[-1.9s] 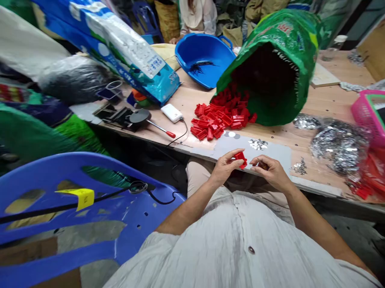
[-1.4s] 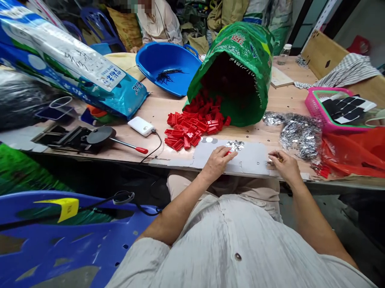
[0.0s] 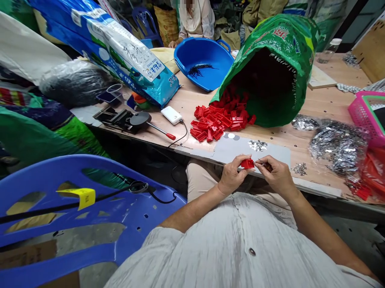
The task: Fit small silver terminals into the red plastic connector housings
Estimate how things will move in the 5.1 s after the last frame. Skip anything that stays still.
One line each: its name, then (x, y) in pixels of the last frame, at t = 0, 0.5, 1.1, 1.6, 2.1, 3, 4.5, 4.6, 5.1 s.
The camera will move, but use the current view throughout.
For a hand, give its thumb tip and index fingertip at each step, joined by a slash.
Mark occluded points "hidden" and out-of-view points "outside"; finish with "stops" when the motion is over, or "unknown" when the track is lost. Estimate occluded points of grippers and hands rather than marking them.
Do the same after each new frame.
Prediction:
red plastic connector housing: (247, 164) (246, 166) (248, 168) (241, 158) (242, 159) (242, 159) (240, 166) (241, 166) (242, 161)
small metal pick tool with yellow handle: (263, 165) (264, 164) (263, 162) (257, 162) (252, 164) (257, 160) (261, 160) (260, 162) (258, 164)
left hand: (254, 170)/(251, 157) (253, 172)/(248, 160) (255, 173)/(253, 162) (245, 164)/(246, 155) (244, 165)/(248, 156) (241, 153)/(237, 159) (242, 166)/(237, 158) (244, 167)/(238, 159) (244, 164)/(242, 152)
right hand: (257, 165)/(257, 166) (256, 166)/(252, 165) (253, 164)/(258, 165) (253, 163)/(249, 160) (250, 164)/(246, 164) (248, 164)/(247, 155) (255, 164)/(255, 162) (253, 164)/(252, 163) (251, 164)/(250, 167)

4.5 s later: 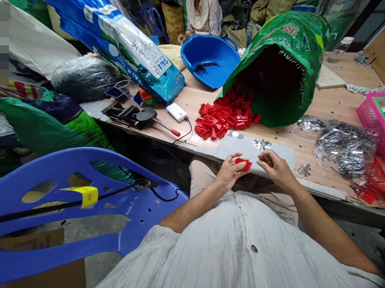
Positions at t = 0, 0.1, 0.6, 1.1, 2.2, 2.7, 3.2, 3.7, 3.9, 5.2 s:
red plastic connector housing: (244, 164) (245, 164) (246, 159) (248, 160) (246, 161) (244, 162) (247, 165) (248, 168) (246, 173) hidden
small metal pick tool with yellow handle: (265, 159) (264, 161) (262, 163) hidden (258, 167) (254, 166) (257, 166) hidden hidden hidden
left hand: (246, 164)/(241, 156) (248, 165)/(242, 157) (248, 162)/(246, 150) (251, 165)/(250, 151) (248, 167)/(251, 161) (250, 168)/(249, 161) (246, 159)/(244, 164) (246, 162)/(248, 165) (246, 168)/(243, 172) (209, 139)/(207, 134)
right hand: (259, 162)/(259, 160) (257, 163)/(256, 162) (255, 163)/(253, 165) (254, 170)/(252, 168) (256, 167)/(252, 167) (255, 167)/(251, 165) (254, 170)/(248, 160) (257, 167)/(249, 166) (265, 167)/(257, 164) unknown

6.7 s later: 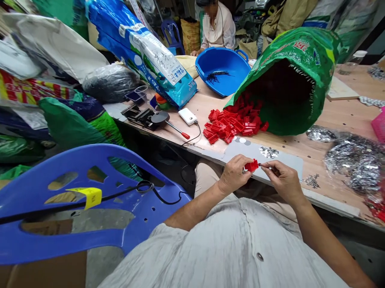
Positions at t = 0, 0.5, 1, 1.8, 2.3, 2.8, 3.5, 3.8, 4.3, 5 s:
red plastic connector housing: (251, 166) (255, 170) (256, 171) (258, 169) (260, 171) (259, 172) (260, 176) (261, 179) (256, 176) (249, 165)
small metal pick tool with yellow handle: (268, 167) (268, 170) (272, 172) (274, 171) (276, 172) (281, 171) (276, 172) (276, 175) (273, 173) (279, 151)
left hand: (251, 168)/(254, 164) (255, 172)/(260, 168) (257, 173)/(260, 168) (260, 172)/(263, 166) (261, 174)/(264, 167) (266, 177)/(264, 169) (266, 181)/(265, 174) (267, 185)/(264, 178) (259, 181)/(253, 172) (250, 169)/(248, 159)
right hand: (265, 168)/(264, 168) (263, 169)/(259, 169) (267, 173)/(262, 169) (268, 172)/(268, 171) (270, 173)/(269, 173) (272, 173)/(268, 171) (265, 175)/(271, 176) (266, 179)/(270, 178) (267, 178)/(265, 174) (277, 152)/(276, 152)

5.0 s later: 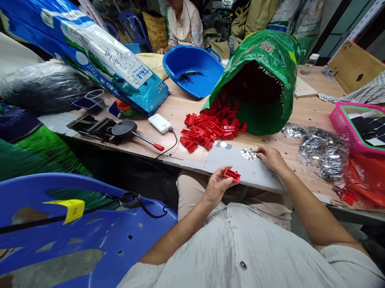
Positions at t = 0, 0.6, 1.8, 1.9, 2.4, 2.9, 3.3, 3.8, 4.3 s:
red plastic connector housing: (232, 174) (235, 174) (241, 173) (241, 173) (240, 172) (239, 172) stops
small metal pick tool with yellow handle: (260, 152) (265, 155) (255, 176) (255, 176) (254, 177) (254, 178) (253, 175) (249, 176) (247, 176)
left hand: (233, 179)/(231, 167) (237, 177)/(234, 164) (244, 178)/(245, 164) (244, 178)/(244, 164) (244, 177)/(244, 164) (243, 177)/(242, 163) (241, 178)/(239, 167) (241, 178)/(245, 167) (240, 177)/(244, 168)
right hand: (258, 154)/(257, 154) (262, 157)/(261, 155) (248, 181)/(249, 178) (249, 181)/(250, 177) (249, 180)/(244, 180) (247, 181)/(245, 176) (253, 176)/(246, 170) (248, 177)/(243, 176) (246, 176)/(243, 177)

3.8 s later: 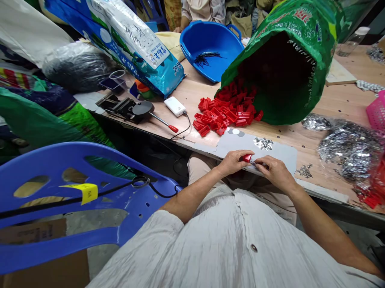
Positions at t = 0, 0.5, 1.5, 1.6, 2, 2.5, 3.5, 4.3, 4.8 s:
red plastic connector housing: (245, 158) (246, 158) (248, 165) (248, 166) (249, 168) (243, 176) hidden hidden hidden
red plastic connector housing: hidden hidden hidden hidden hidden hidden hidden (221, 153) (238, 159)
small metal pick tool with yellow handle: (259, 164) (257, 164) hidden hidden hidden hidden (323, 168) (304, 162) (274, 163)
left hand: (250, 165)/(256, 155) (250, 164)/(255, 156) (247, 158)/(247, 163) (246, 158)/(249, 162) (247, 161)/(249, 164) (245, 171)/(240, 174) (205, 137)/(202, 127) (224, 154)/(223, 146) (246, 168)/(242, 156)
right hand: (258, 165)/(253, 163) (256, 164)/(253, 165) (255, 172)/(250, 160) (255, 171)/(250, 161) (256, 171)/(250, 165) (276, 168)/(270, 165) (313, 166)/(315, 166) (301, 163)/(300, 161) (268, 165)/(267, 163)

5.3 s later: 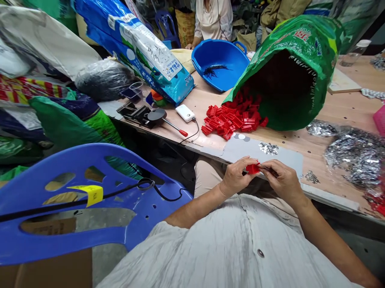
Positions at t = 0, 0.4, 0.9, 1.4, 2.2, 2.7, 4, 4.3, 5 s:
red plastic connector housing: (253, 168) (252, 168) (256, 173) (257, 175) (245, 162) (245, 162) (256, 160) (258, 163) (250, 160)
small metal pick tool with yellow handle: (266, 168) (272, 168) (270, 165) (271, 168) (284, 154) (281, 150) hidden (272, 168) (264, 167)
left hand: (260, 173)/(259, 164) (260, 173)/(258, 163) (264, 178)/(264, 169) (266, 181)/(263, 170) (252, 170)/(246, 161) (253, 168)/(247, 159) (259, 164)/(259, 150) (261, 168)/(261, 153) (255, 166)/(259, 156)
right hand: (262, 169)/(258, 168) (266, 168)/(260, 165) (262, 170)/(266, 170) (263, 172)/(267, 171) (278, 156)/(278, 154) (278, 152)/(279, 153) (266, 169)/(261, 170) (265, 171)/(263, 167) (263, 168)/(259, 166)

